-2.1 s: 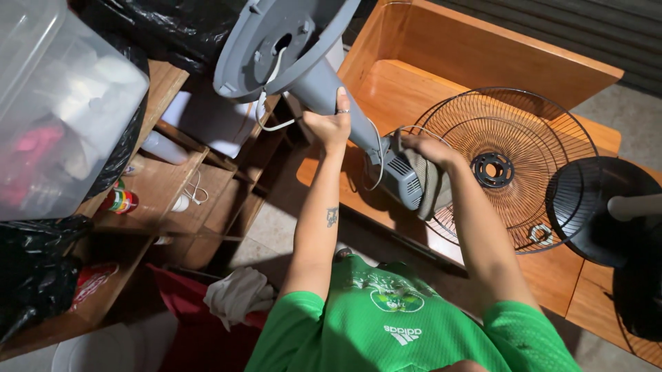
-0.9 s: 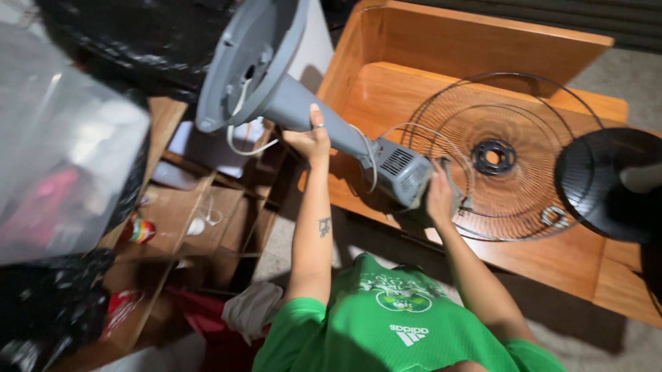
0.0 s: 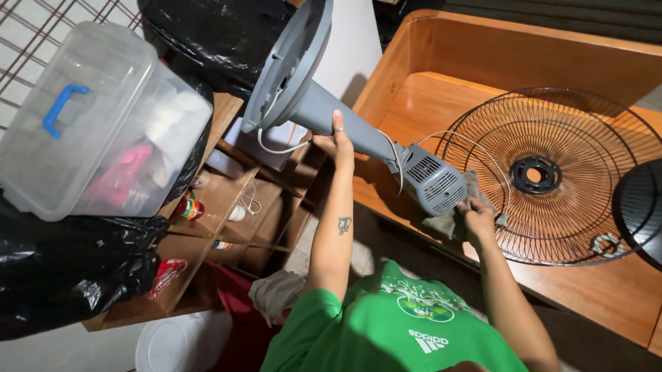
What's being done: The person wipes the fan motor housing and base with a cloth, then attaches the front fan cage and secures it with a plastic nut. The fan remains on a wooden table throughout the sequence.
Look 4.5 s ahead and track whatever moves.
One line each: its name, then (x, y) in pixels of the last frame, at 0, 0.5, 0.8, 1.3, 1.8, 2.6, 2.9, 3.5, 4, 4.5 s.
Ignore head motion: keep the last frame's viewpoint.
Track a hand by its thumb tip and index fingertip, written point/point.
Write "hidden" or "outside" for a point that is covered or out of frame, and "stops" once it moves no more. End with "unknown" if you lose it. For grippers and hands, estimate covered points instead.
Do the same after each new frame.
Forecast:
gray fan body with base: (339, 125) (346, 113) (350, 105) (364, 98) (363, 108) (364, 113) (355, 114) (346, 134) (290, 167) (378, 165)
gray cleaning cloth: (463, 207) (486, 162) (354, 107) (362, 78) (375, 83) (389, 126) (409, 174) (427, 258) (459, 251) (509, 239)
left hand: (336, 113)/(323, 111) (344, 107)/(326, 107) (342, 103)/(317, 110) (361, 96)/(342, 91) (367, 99)/(340, 89) (347, 107)/(347, 97) (340, 110)/(333, 100) (363, 132)/(351, 125) (294, 171)/(295, 147) (336, 166)/(352, 155)
right hand: (460, 203)/(456, 201) (500, 154)/(501, 142) (350, 133)/(341, 119) (338, 94)/(329, 85) (352, 100)/(344, 94) (362, 150)/(380, 107) (402, 153)/(407, 142) (442, 224)/(426, 229) (435, 194)/(409, 188) (535, 176)/(506, 160)

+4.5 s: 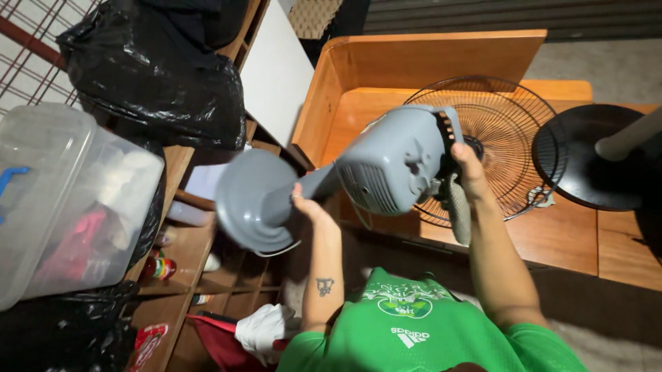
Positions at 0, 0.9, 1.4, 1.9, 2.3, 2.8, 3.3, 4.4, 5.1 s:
gray fan body with base: (336, 176) (364, 143) (335, 140) (337, 144) (317, 147) (318, 143) (320, 133) (331, 132) (330, 134)
gray cleaning cloth: (457, 207) (448, 181) (364, 151) (400, 146) (383, 141) (373, 162) (362, 180) (360, 186) (355, 168)
left hand: (296, 186)/(310, 173) (342, 163)/(352, 152) (340, 161)/(356, 149) (330, 182)/(333, 178) (309, 182)/(228, 128) (310, 151)/(246, 118) (321, 142)/(256, 111) (323, 127)/(256, 91) (331, 158)/(333, 150)
right hand: (458, 146)/(436, 140) (404, 111)/(424, 94) (302, 101)/(338, 91) (393, 107)/(402, 85) (377, 122)/(377, 96) (360, 118)/(349, 104) (339, 173)/(341, 134) (349, 163)/(351, 148) (344, 148)/(348, 144)

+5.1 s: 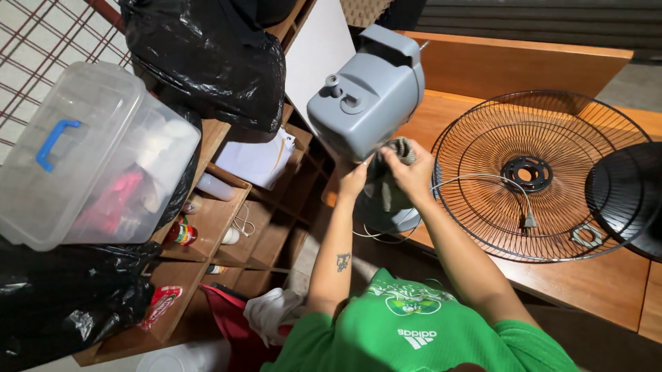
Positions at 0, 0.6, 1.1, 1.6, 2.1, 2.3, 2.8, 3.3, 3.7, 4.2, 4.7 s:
gray cleaning cloth: (394, 170) (394, 168) (390, 186) (402, 181) (397, 167) (397, 163) (392, 168) (386, 194) (391, 170) (390, 195) (405, 206)
left hand: (370, 155)/(373, 148) (373, 153)/(374, 146) (373, 154)/(372, 149) (374, 154)/(372, 150) (373, 155)/(373, 150) (373, 155)/(370, 149) (373, 155)/(371, 149) (372, 155)/(370, 150) (373, 155)/(372, 150) (377, 154)/(372, 148) (398, 198)/(381, 177)
right hand: (386, 148)/(391, 145) (383, 148)/(390, 144) (388, 148)/(386, 146) (404, 152)/(406, 147) (385, 165)/(387, 149) (387, 158)/(388, 146) (385, 164)/(385, 148) (390, 157)/(390, 149) (390, 165)/(388, 148) (401, 157)/(389, 157) (409, 177)/(398, 175)

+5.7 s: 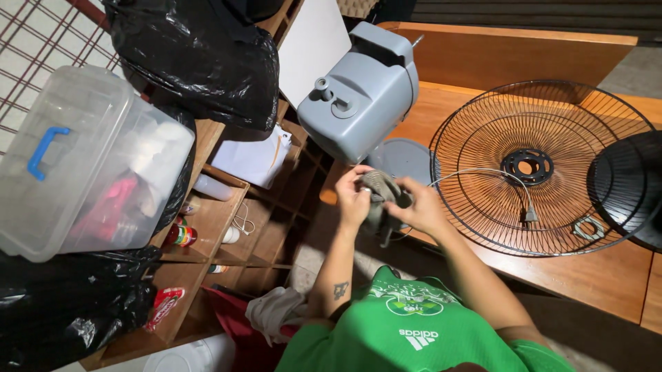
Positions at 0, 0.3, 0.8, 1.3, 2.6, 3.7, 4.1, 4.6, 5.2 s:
gray fan body with base: (366, 129) (366, 129) (366, 129) (366, 129) (353, 128) (363, 130) stops
gray cleaning cloth: (382, 198) (382, 214) (464, 244) (469, 264) (404, 171) (408, 195) (412, 162) (406, 206) (421, 171)
left hand: (366, 186)/(371, 176) (366, 198)/(369, 196) (418, 212)/(412, 197) (411, 216)/(410, 196) (378, 158)/(366, 151) (386, 163)/(374, 152) (386, 165)/(375, 156) (385, 161)/(373, 152) (384, 161)/(370, 150)
right hand: (389, 205)/(393, 184) (403, 205)/(412, 189) (468, 237)/(453, 219) (469, 253)/(459, 235) (392, 184)/(398, 168) (402, 203)/(404, 183) (403, 161)/(409, 143) (400, 231)/(398, 204) (414, 175)/(425, 159)

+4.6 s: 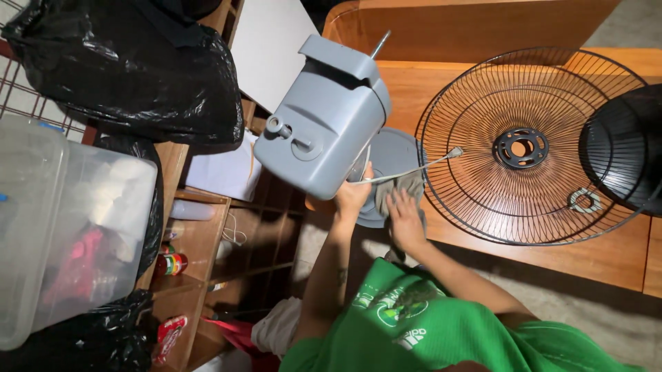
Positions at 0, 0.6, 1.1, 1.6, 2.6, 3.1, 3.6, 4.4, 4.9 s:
gray fan body with base: (336, 147) (334, 143) (336, 136) (338, 133) (338, 137) (338, 136) (341, 134) (339, 138) (334, 133)
gray cleaning cloth: (399, 196) (410, 152) (408, 251) (390, 187) (407, 194) (411, 161) (416, 152) (405, 150) (416, 182)
right hand: (395, 223)/(390, 196) (403, 158)/(413, 139) (402, 229)/(402, 223) (407, 177)/(407, 160) (393, 198)/(410, 174) (402, 164)/(415, 141) (405, 153)/(414, 132) (383, 162)/(377, 141) (397, 179)/(414, 157)

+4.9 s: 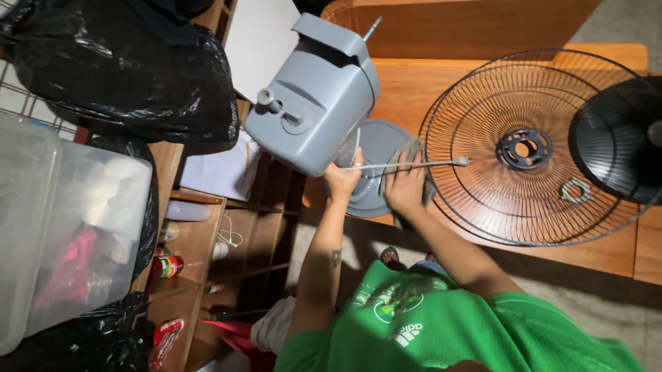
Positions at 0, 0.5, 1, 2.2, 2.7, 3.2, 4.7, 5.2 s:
gray fan body with base: (326, 129) (318, 126) (338, 108) (371, 82) (378, 79) (378, 79) (427, 56) (423, 66)
gray cleaning cloth: (408, 176) (425, 219) (495, 296) (539, 350) outside outside (506, 323) (498, 310)
black wire fan cage: (523, 150) (523, 150) (523, 150) (556, 228) (598, 267) (621, 287) (551, 215) (540, 212)
left hand: (358, 149)/(340, 141) (357, 147)/(339, 138) (368, 145)/(366, 126) (368, 118)/(381, 107) (338, 116)/(340, 111) (348, 151)/(344, 131) (442, 99)/(425, 65) (429, 110)/(413, 70)
right hand: (389, 173)/(405, 151) (404, 229)/(397, 210) (513, 277)/(504, 270) (568, 338)/(578, 314) (585, 363)/(602, 344) outside/(593, 361) (537, 312)/(546, 283) (526, 302)/(535, 271)

